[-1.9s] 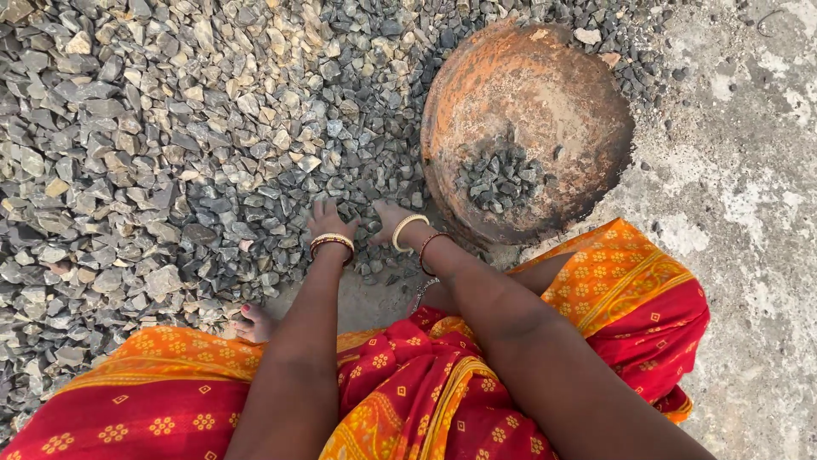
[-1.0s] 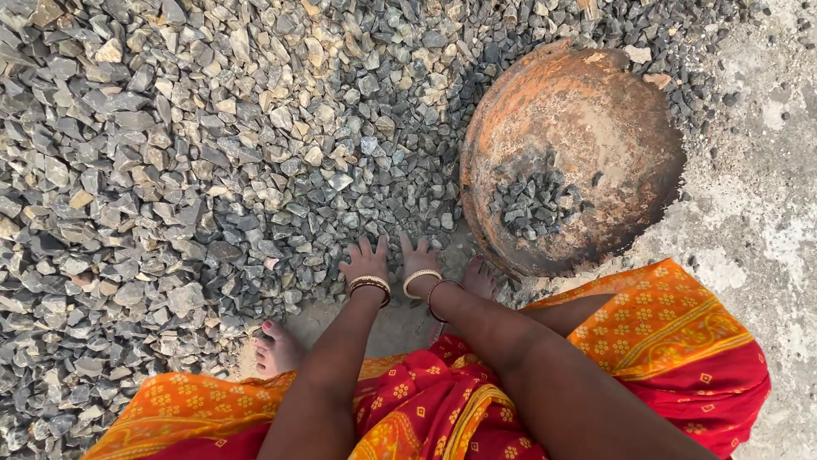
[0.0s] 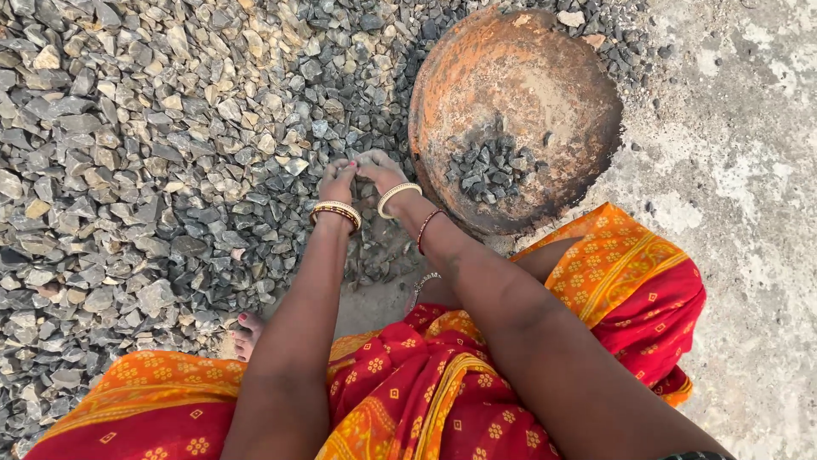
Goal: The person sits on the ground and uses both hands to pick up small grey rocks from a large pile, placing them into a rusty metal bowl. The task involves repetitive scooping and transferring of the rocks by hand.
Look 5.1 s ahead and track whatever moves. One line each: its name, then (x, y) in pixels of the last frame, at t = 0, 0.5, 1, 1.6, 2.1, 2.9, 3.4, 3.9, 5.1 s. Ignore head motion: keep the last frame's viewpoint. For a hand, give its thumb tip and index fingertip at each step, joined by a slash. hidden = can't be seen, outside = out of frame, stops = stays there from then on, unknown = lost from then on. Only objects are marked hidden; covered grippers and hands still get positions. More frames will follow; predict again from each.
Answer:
handful of small grey rocks: (361, 183) (506, 129) hidden hidden hidden hidden hidden hidden hidden
handful of small grey rocks: hidden hidden hidden hidden hidden (362, 240) (417, 163) (472, 170) hidden
left hand: (352, 165)/(348, 160) (501, 120)/(504, 108) (354, 181)/(332, 167) (344, 236)/(305, 194) (355, 231)/(308, 209) (357, 219)/(353, 220) (410, 144)/(408, 137) (446, 167)/(444, 161) (337, 229)/(294, 214)
right hand: (359, 166)/(358, 160) (510, 103)/(511, 93) (376, 167)/(383, 144) (399, 213)/(412, 176) (348, 237)/(378, 221) (362, 218)/(349, 225) (424, 136)/(415, 140) (525, 142)/(513, 134) (360, 226)/(390, 194)

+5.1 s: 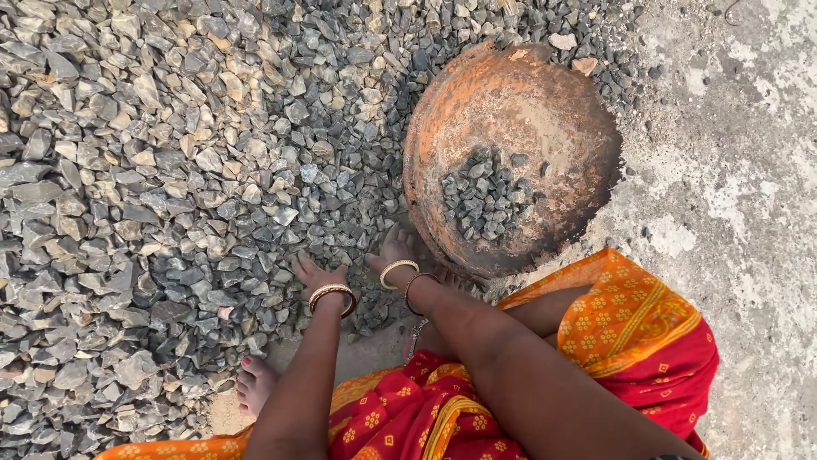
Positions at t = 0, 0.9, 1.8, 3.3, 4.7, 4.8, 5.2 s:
left hand: (346, 265)/(301, 252) (362, 223)/(365, 219) (352, 228)/(353, 222) (338, 282)/(314, 254) (335, 294)/(302, 274) (353, 312)/(323, 273) (363, 308)/(329, 268)
right hand: (370, 260)/(398, 224) (375, 223)/(370, 226) (444, 167)/(438, 164) (347, 280)/(334, 260) (362, 301)/(360, 256) (376, 309)/(368, 252) (365, 299)/(375, 257)

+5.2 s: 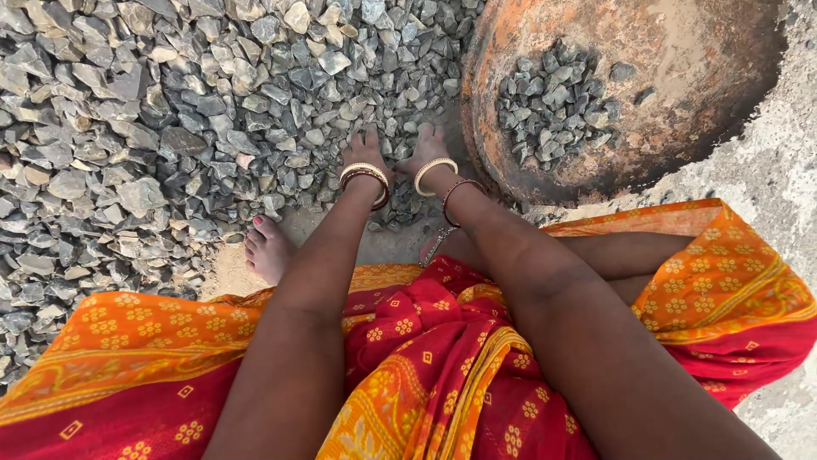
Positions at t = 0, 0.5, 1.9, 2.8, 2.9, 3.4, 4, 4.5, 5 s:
handful of small grey rocks: (397, 160) (402, 144) hidden hidden hidden hidden hidden hidden hidden
handful of small grey rocks: hidden hidden hidden (401, 117) (409, 97) hidden hidden hidden hidden
left hand: (395, 177)/(369, 124) (406, 154)/(399, 127) (389, 208)/(397, 158) (404, 136)/(401, 102) (412, 122)/(411, 85) (503, 115)/(509, 70) (372, 192)/(373, 163) (401, 200)/(395, 160) (377, 160)/(359, 115)
right hand: (397, 171)/(420, 128) (404, 125)/(401, 131) (440, 184)/(424, 148) (408, 138)/(401, 126) (416, 114)/(411, 104) (539, 62)/(534, 53) (404, 210)/(410, 201) (415, 187)/(411, 173) (409, 162)/(429, 109)

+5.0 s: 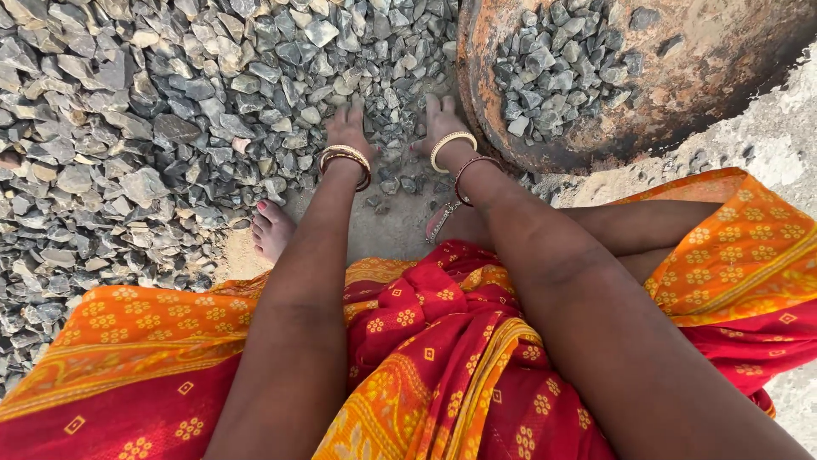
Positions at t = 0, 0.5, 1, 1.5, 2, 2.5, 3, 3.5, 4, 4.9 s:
handful of small grey rocks: hidden (399, 141) (462, 72) hidden hidden hidden hidden hidden hidden hidden
handful of small grey rocks: hidden hidden hidden hidden hidden hidden (406, 131) (546, 53) hidden hidden
left hand: (379, 147)/(358, 99) (403, 156)/(394, 131) (468, 83)/(463, 52) (439, 113)/(424, 91) (392, 135)/(360, 98) (396, 143)/(386, 93) (402, 116)/(402, 110) (545, 72)/(551, 52) (394, 124)/(378, 106) (408, 145)/(404, 128)
right hand: (414, 148)/(434, 88) (402, 156)/(406, 134) (476, 54)/(468, 57) (496, 75)/(494, 73) (419, 135)/(418, 111) (413, 149)/(423, 103) (410, 117)/(405, 115) (561, 24)/(554, 29) (432, 99)/(435, 77) (412, 145)/(412, 138)

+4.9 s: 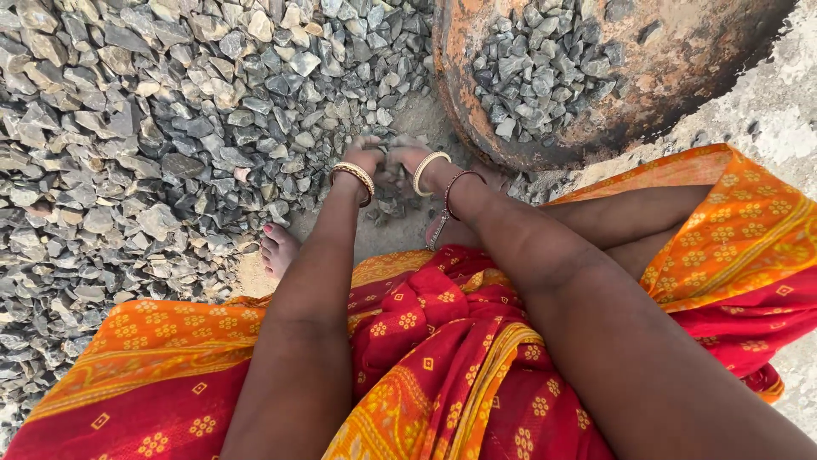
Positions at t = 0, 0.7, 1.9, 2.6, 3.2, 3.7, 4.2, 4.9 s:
handful of small grey rocks: (384, 155) (503, 71) hidden hidden hidden hidden hidden hidden
handful of small grey rocks: hidden hidden (386, 195) (469, 100) hidden hidden hidden hidden
handful of small grey rocks: hidden hidden hidden hidden hidden hidden (390, 165) (514, 104)
left hand: (384, 157)/(379, 141) (496, 122)/(490, 67) (384, 208)/(376, 185) (462, 117)/(461, 90) (353, 188)/(329, 169) (381, 168)/(332, 133) (381, 149)/(379, 145) (518, 115)/(511, 87)
right hand: (386, 157)/(387, 150) (522, 39)/(521, 26) (394, 207)/(389, 187) (468, 62)/(465, 68) (410, 156)/(406, 140) (397, 184)/(411, 131) (394, 156)/(391, 150) (525, 84)/(530, 77)

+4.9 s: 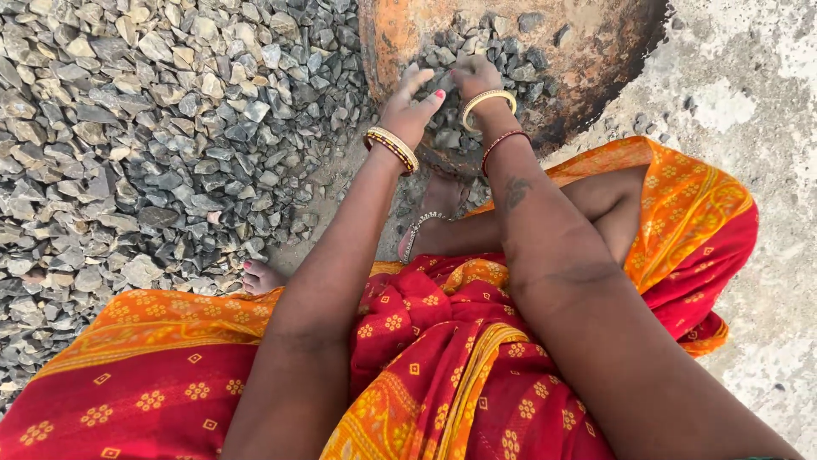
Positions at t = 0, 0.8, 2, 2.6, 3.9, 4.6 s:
left hand: (440, 96)/(430, 73) (332, 174)/(288, 159) (348, 202)/(344, 185) (365, 180)/(362, 162) (260, 125)/(219, 92) (279, 154)/(275, 114)
right hand: (452, 72)/(458, 65) (366, 158)/(372, 112) (366, 204)/(353, 176) (361, 173)/(361, 159) (302, 138)/(288, 96) (327, 153)/(306, 121)

